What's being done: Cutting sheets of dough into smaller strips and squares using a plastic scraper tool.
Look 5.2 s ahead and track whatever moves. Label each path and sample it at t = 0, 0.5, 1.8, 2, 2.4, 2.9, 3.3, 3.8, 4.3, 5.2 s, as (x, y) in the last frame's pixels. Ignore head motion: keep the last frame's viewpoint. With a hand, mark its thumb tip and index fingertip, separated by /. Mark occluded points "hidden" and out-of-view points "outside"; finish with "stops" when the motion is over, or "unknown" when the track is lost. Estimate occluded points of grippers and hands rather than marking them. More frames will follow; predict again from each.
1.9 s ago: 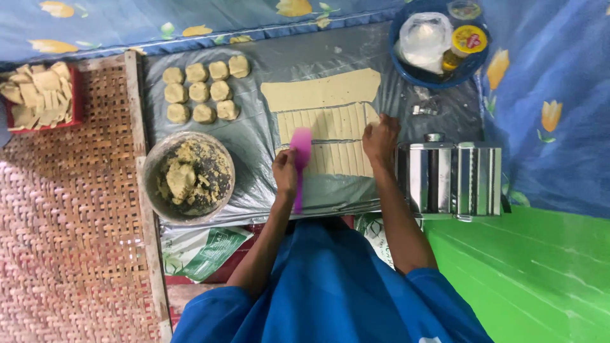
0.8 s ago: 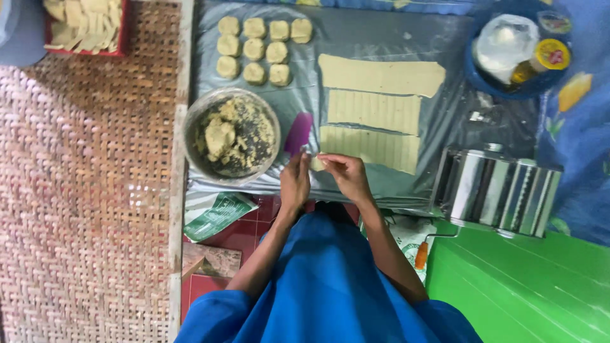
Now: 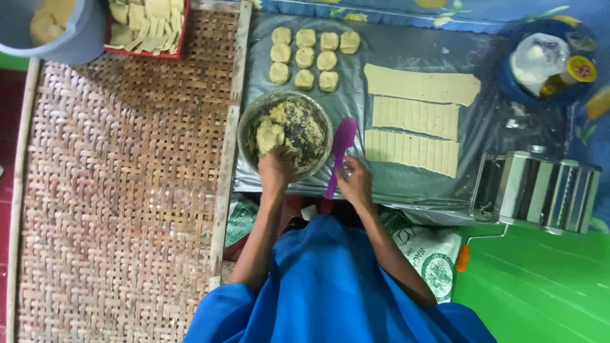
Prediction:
pink plastic scraper: (340, 152) (356, 149) (386, 95) (385, 93) (384, 92) (382, 89) (378, 81) (380, 96) (386, 103) (387, 95)
small rounded dough scrap: (337, 143) (314, 130) stops
left hand: (291, 155)/(290, 151) (306, 144)/(305, 138) (365, 104)/(373, 86) (368, 105)/(374, 82) (373, 114)/(374, 87) (371, 110)/(373, 89) (370, 99)/(371, 94) (371, 94)/(371, 89) (375, 70)/(373, 71) (369, 59)/(370, 56)
right hand: (335, 170)/(342, 160) (351, 169)/(356, 162) (387, 113)/(387, 107) (383, 115)/(386, 98) (381, 113)/(383, 101) (382, 107)/(384, 97) (376, 99)/(380, 89) (380, 116)/(383, 105) (386, 122)/(388, 113) (390, 113)/(391, 104)

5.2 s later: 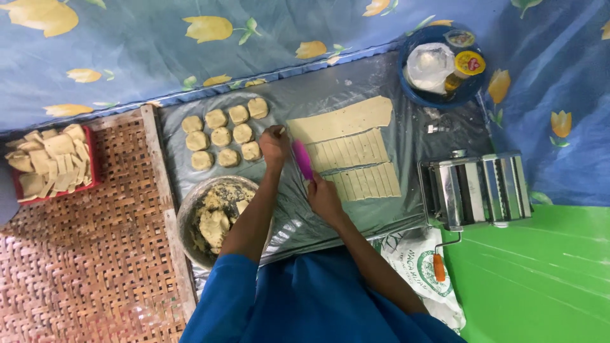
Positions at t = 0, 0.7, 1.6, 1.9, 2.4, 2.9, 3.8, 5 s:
pink plastic scraper: (305, 166) (311, 154) (307, 150) (306, 149) (306, 149) (305, 148) (306, 155) (303, 154)
small squarish dough scrap: (283, 131) (245, 221) stops
left hand: (284, 131)/(284, 128) (247, 231)/(240, 227) (297, 162)/(299, 145) stops
right hand: (313, 182)/(313, 172) (315, 167)/(313, 159) (312, 163)/(314, 157) (312, 162)/(313, 154) (311, 164)/(313, 156) (310, 163)/(312, 155) (310, 172)/(313, 171) (306, 170)/(310, 166)

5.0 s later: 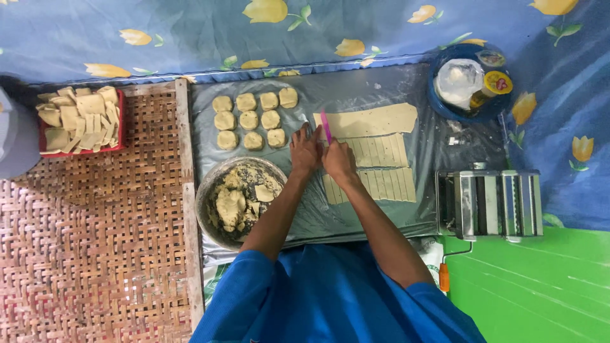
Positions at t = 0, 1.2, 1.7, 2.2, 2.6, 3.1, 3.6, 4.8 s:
pink plastic scraper: (327, 133) (336, 128) (334, 126) (338, 143) (341, 149) (337, 136) (338, 123) (339, 125)
right hand: (328, 148)/(332, 146) (338, 139)/(339, 135) (330, 147)/(337, 140) (339, 161)/(341, 160) (344, 166)/(346, 163) (338, 152)/(341, 150) (341, 136)/(341, 134) (341, 140)/(340, 139)

